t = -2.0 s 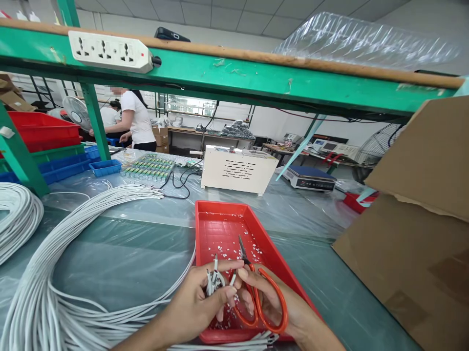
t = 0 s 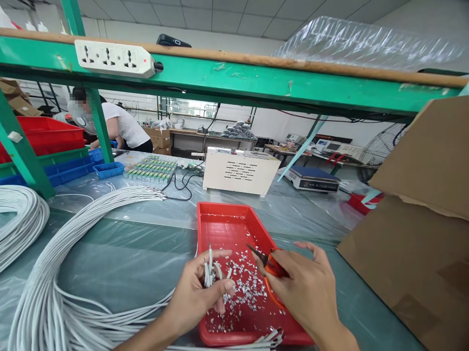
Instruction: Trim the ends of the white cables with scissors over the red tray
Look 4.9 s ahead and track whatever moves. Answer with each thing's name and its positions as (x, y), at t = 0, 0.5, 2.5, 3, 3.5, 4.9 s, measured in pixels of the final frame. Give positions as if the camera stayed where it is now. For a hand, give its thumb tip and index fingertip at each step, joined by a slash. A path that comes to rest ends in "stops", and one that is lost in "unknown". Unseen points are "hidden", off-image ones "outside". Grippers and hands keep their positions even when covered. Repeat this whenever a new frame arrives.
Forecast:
orange-handled scissors: (270, 267) (249, 266) hidden hidden hidden (270, 281)
bunch of white cables: (212, 274) (209, 278) hidden hidden (199, 262) (207, 278)
left hand: (236, 280)/(230, 260) (239, 286)/(230, 288) unknown
right hand: (264, 260)/(274, 276) (252, 264)/(254, 274) unknown

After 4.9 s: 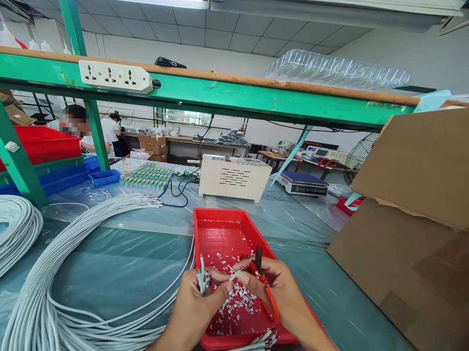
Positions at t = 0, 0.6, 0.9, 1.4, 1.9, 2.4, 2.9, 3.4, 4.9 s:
orange-handled scissors: (262, 281) (259, 281) (271, 263) (247, 284) (241, 304) (237, 306) stops
bunch of white cables: (204, 281) (204, 276) (209, 283) (198, 266) (187, 258) stops
left hand: (234, 282)/(230, 283) (235, 277)/(238, 291) (237, 281)/(243, 285) (220, 262)/(217, 273) (210, 251)/(207, 260) (212, 255)/(208, 268) (211, 253)/(208, 265) (212, 254)/(207, 263) (212, 257)/(207, 265)
right hand: (235, 278)/(235, 275) (233, 275)/(233, 282) (254, 255)/(259, 266) (223, 278)/(225, 283) (230, 295)/(237, 338) (225, 294)/(237, 346) (224, 294)/(236, 347) (220, 293)/(230, 333) (223, 293)/(231, 341)

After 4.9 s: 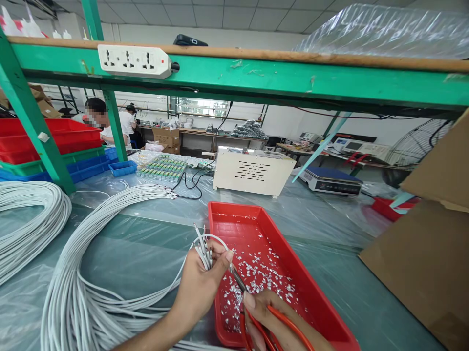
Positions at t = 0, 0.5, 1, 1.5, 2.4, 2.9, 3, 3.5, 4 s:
orange-handled scissors: (256, 307) (251, 307) (265, 293) (278, 300) (282, 286) (280, 288) (281, 288) (284, 281) (280, 267)
bunch of white cables: (204, 253) (204, 251) (211, 257) (208, 265) (220, 281) (226, 290) (225, 288) (226, 280) (218, 275)
left hand: (233, 253)/(227, 261) (227, 246)/(224, 259) (237, 254)/(229, 263) (236, 258)/(241, 257) (247, 275)/(252, 274) (250, 283)/(255, 283) (251, 280)/(256, 282) (251, 272)/(260, 279) (249, 273)/(249, 275)
right hand: (245, 292)/(252, 341) (236, 292)/(244, 328) (245, 284)/(249, 293) (261, 282)/(252, 274) (255, 278)/(251, 274) (253, 283)/(260, 284) (253, 284)/(260, 284) (259, 274)/(263, 277) (270, 259)/(270, 266)

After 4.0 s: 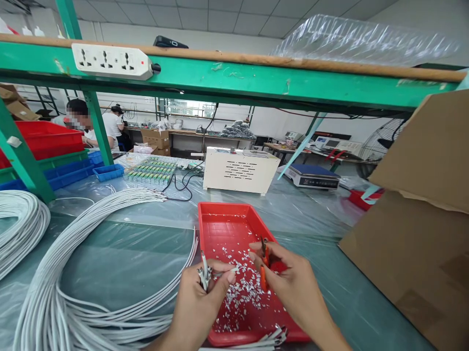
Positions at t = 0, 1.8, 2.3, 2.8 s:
orange-handled scissors: (264, 263) hidden hidden (257, 303)
bunch of white cables: (205, 277) (195, 257) stops
left hand: (234, 272)/(235, 274) (220, 251)/(218, 260) (220, 250)/(216, 263) (222, 254)/(221, 270)

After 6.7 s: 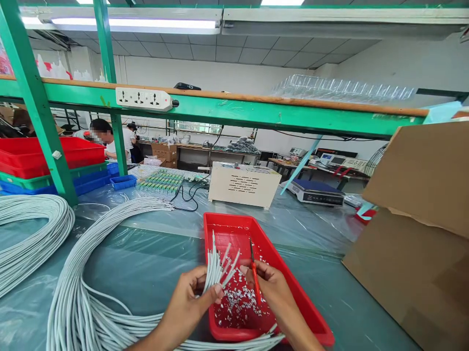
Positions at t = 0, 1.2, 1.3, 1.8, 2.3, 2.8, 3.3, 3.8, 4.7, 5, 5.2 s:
orange-handled scissors: (254, 271) (251, 283) (251, 285) (250, 289) (251, 290) (249, 294) (245, 299) (253, 285) (253, 285) (253, 281) (255, 278)
bunch of white cables: (215, 271) (206, 265) (206, 265) (208, 268) (209, 269) (206, 270) (208, 278) (205, 271) (212, 278) stops
left hand: (225, 288)/(227, 284) (227, 268)/(232, 276) (226, 268)/(230, 280) (229, 273)/(229, 288) (230, 275)/(229, 291) (227, 279)/(225, 284) (221, 280)/(223, 290) (225, 276)/(223, 288) (228, 282)/(228, 292) (230, 283)/(234, 294) (233, 281)/(236, 299)
right hand: (245, 267)/(245, 264) (234, 283)/(258, 291) (234, 285)/(260, 293) (236, 286)/(258, 297) (238, 284)/(259, 298) (235, 285)/(255, 303) (228, 290)/(251, 312) (229, 282)/(231, 285) (229, 286)/(233, 285) (228, 281)/(235, 283) (233, 277)/(236, 278)

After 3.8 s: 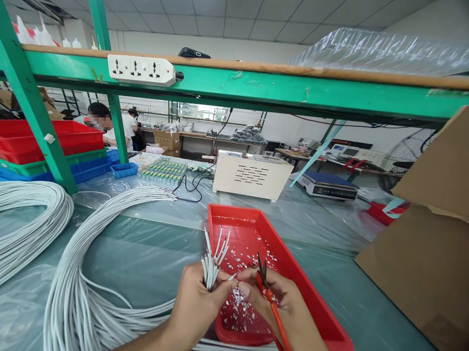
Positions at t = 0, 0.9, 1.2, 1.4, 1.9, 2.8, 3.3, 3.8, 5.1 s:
orange-handled scissors: (267, 291) (266, 290) (268, 287) (269, 282) (272, 268) (278, 280) (274, 283) (259, 287) (258, 287)
bunch of white cables: (211, 271) (218, 279) (220, 278) (221, 280) (226, 274) (208, 262) (208, 268) (206, 267) (209, 269)
left hand: (234, 278)/(232, 291) (237, 285)/(237, 296) (240, 286)/(244, 298) (244, 285)/(246, 304) (247, 288)/(243, 274) (228, 262)/(232, 258) (241, 274)/(239, 280) (236, 271)/(231, 271) (238, 277)/(236, 281)
right hand: (239, 286)/(240, 287) (238, 289)/(242, 287) (238, 285)/(245, 286) (244, 279)/(247, 280) (280, 268)/(278, 279) (253, 270)/(251, 269) (249, 278)/(248, 280) (241, 282)/(266, 300) (246, 279)/(265, 297)

